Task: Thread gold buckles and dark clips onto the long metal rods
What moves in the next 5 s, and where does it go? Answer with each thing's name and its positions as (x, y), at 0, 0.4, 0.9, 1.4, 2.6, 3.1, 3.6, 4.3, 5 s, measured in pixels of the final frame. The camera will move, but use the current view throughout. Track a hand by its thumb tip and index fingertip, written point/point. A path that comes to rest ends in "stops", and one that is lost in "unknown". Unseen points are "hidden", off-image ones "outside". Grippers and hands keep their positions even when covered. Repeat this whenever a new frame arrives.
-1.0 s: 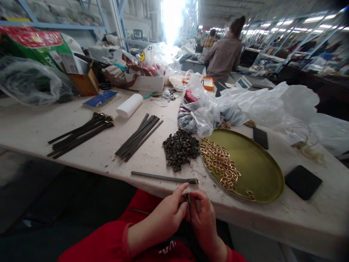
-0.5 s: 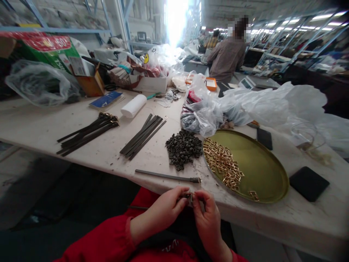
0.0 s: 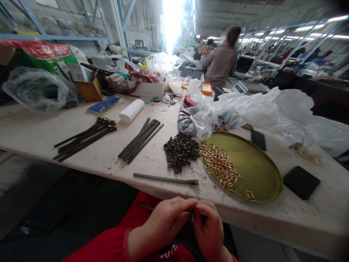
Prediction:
long dark strap: (152, 209) (145, 204) (164, 194) (182, 184) (147, 210) (183, 207) (186, 210) (183, 210) (178, 221)
gold buckle: (193, 213) (189, 200) (183, 188) (185, 185) (186, 195) (192, 203) (192, 209) (189, 210) (186, 219)
small dark loop clip: hidden hidden (189, 161) (189, 184) (184, 199) (186, 206) (188, 210) (184, 210) (181, 220)
left hand: (187, 216)/(196, 204) (187, 204)/(190, 203) (182, 189)/(181, 191) (184, 186)/(185, 190) (185, 199)/(184, 194) (184, 210)/(183, 214) (182, 212)/(180, 215) (180, 211)/(180, 214) (176, 222)/(175, 223)
right hand: (197, 212)/(196, 209) (191, 197)/(192, 192) (191, 162)/(189, 162) (189, 183)/(189, 188) (187, 197)/(180, 188) (189, 205)/(186, 195) (189, 215)/(190, 206) (193, 214)/(188, 207) (190, 227)/(186, 211)

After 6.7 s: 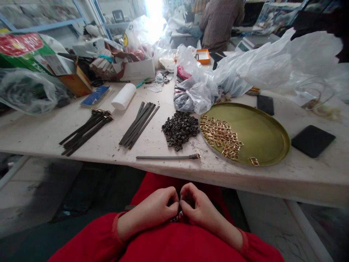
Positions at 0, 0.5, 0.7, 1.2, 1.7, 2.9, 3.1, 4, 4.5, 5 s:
long dark strap: (132, 207) (144, 195) (145, 194) (178, 197) (180, 202) (161, 150) stops
gold buckle: hidden hidden hidden (189, 196) (189, 201) (194, 151) stops
small dark loop clip: hidden hidden hidden (182, 198) (183, 201) (189, 150) stops
long dark strap: (145, 127) (145, 127) (145, 127) (145, 127) (145, 127) (146, 121) (166, 152) (161, 162) (162, 170) (170, 179)
small dark loop clip: hidden hidden hidden hidden hidden hidden hidden (190, 133) (195, 136) (194, 155)
left hand: (176, 204)/(175, 207) (177, 199)/(176, 202) (178, 196)/(180, 197) (178, 197)/(176, 197) (182, 206)/(179, 205) (142, 126)/(145, 124) (153, 151)/(161, 149) (161, 157)/(162, 164) (165, 167)/(165, 172) (172, 179)/(177, 184)
right hand: (181, 204)/(182, 200) (182, 201)/(182, 200) (185, 198)/(184, 197) (185, 194)/(187, 196) (185, 205)/(181, 200) (188, 151)/(190, 141) (198, 145)/(198, 141) (191, 136)/(191, 135) (197, 137)/(194, 135) (196, 155)/(196, 152)

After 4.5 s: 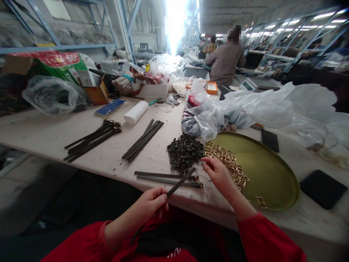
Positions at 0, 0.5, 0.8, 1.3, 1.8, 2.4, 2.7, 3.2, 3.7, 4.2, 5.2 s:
long dark strap: (165, 196) (173, 211) (170, 202) (161, 207) (170, 208) (175, 222) (173, 226) (181, 220) (186, 207) (184, 195) (177, 196)
small dark loop clip: (203, 164) (202, 187) (203, 195) (197, 198) (193, 202) (191, 213) (189, 219) (182, 221) (184, 207) (182, 203) (176, 196)
gold buckle: hidden hidden hidden hidden hidden hidden hidden hidden hidden (229, 165) (190, 203)
left hand: (171, 197)/(169, 201) (177, 213)/(180, 218) (172, 204)/(176, 198) (169, 208)/(172, 204) (170, 213)/(172, 219) (175, 224)/(175, 240) (172, 230)/(172, 246) (180, 224)/(177, 240) (188, 208)/(188, 213) (185, 195)/(183, 201) (188, 201)/(187, 202)
right hand: (204, 166)/(201, 162) (205, 189)/(203, 184) (205, 193)/(203, 189) (198, 198)/(197, 194) (192, 205)/(193, 199) (192, 211)/(191, 209) (191, 216)/(191, 214) (184, 223)/(184, 222) (184, 210)/(185, 206) (233, 170)/(228, 171) (187, 206)/(189, 210)

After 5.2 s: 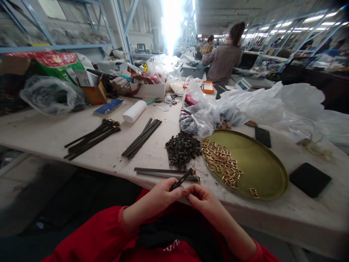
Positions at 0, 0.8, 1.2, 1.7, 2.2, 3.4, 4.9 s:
long dark strap: (174, 186) (173, 187) (174, 190) (177, 187) (176, 195) (181, 200) (177, 203)
gold buckle: (187, 192) (183, 189) (184, 192) (193, 188) (183, 196) (182, 202) (185, 202)
left hand: (185, 190)/(184, 192) (182, 189)/(180, 191) (183, 191)/(181, 197) (176, 189)/(176, 196) (181, 196)/(182, 201) (181, 203)/(178, 207) (185, 205)/(182, 208)
right hand: (184, 195)/(186, 198) (184, 191)/(182, 193) (184, 193)/(184, 194) (196, 186)/(194, 180) (184, 193)/(183, 191) (182, 201)/(186, 202) (188, 197)/(188, 201)

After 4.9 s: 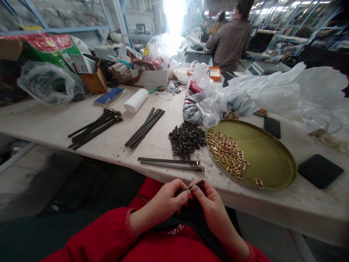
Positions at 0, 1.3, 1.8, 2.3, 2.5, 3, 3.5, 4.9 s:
long dark strap: (181, 191) (180, 192) (186, 205) (187, 199) (187, 197) (187, 195) (181, 196) (183, 197)
gold buckle: (189, 191) (188, 190) (188, 200) (189, 198) stops
left hand: (190, 194)/(186, 197) (188, 193)/(185, 195) (189, 202)/(186, 205) (188, 201)/(187, 204) (188, 197)/(186, 201) (187, 199)/(186, 201) (187, 197)/(185, 201) (186, 198)/(189, 180)
right hand: (193, 186)/(193, 190) (194, 189)/(191, 191) (194, 208)/(190, 205) (192, 204)/(194, 203) (191, 204)/(192, 204) (190, 200)/(195, 201) (190, 198)/(195, 198) (192, 194)/(190, 186)

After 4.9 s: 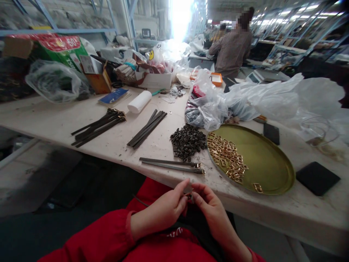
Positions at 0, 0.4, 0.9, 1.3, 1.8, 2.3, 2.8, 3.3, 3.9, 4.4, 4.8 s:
long dark strap: (184, 196) (186, 182) (182, 166) (180, 162) (186, 172) (183, 175) (184, 178) (187, 180) (185, 190) (183, 183) (187, 189)
gold buckle: (190, 197) (191, 181) (187, 166) (187, 162) (192, 171) (190, 174) (190, 175) (189, 179) (192, 188) (196, 183) (195, 190)
small dark loop clip: hidden hidden (198, 147) (198, 150) (196, 171) (193, 175) (192, 176) (192, 182) (188, 189) (191, 182) (190, 189)
left hand: (187, 198)/(190, 181) (190, 185)/(193, 180) (186, 165)/(184, 170) (187, 162)/(185, 167) (191, 172)/(190, 176) (189, 175)/(190, 180) (188, 176)/(191, 180) (186, 181)/(190, 174) (187, 188)/(187, 169) (187, 187)/(189, 186) (184, 193)/(183, 194)
right hand: (194, 194)/(192, 187) (191, 178)/(190, 173) (200, 147)/(198, 149) (198, 152)/(200, 154) (198, 173)/(199, 174) (194, 176)/(196, 177) (193, 178)/(193, 174) (197, 183)/(190, 180) (189, 191)/(184, 184) (192, 183)/(190, 179) (188, 191)/(193, 188)

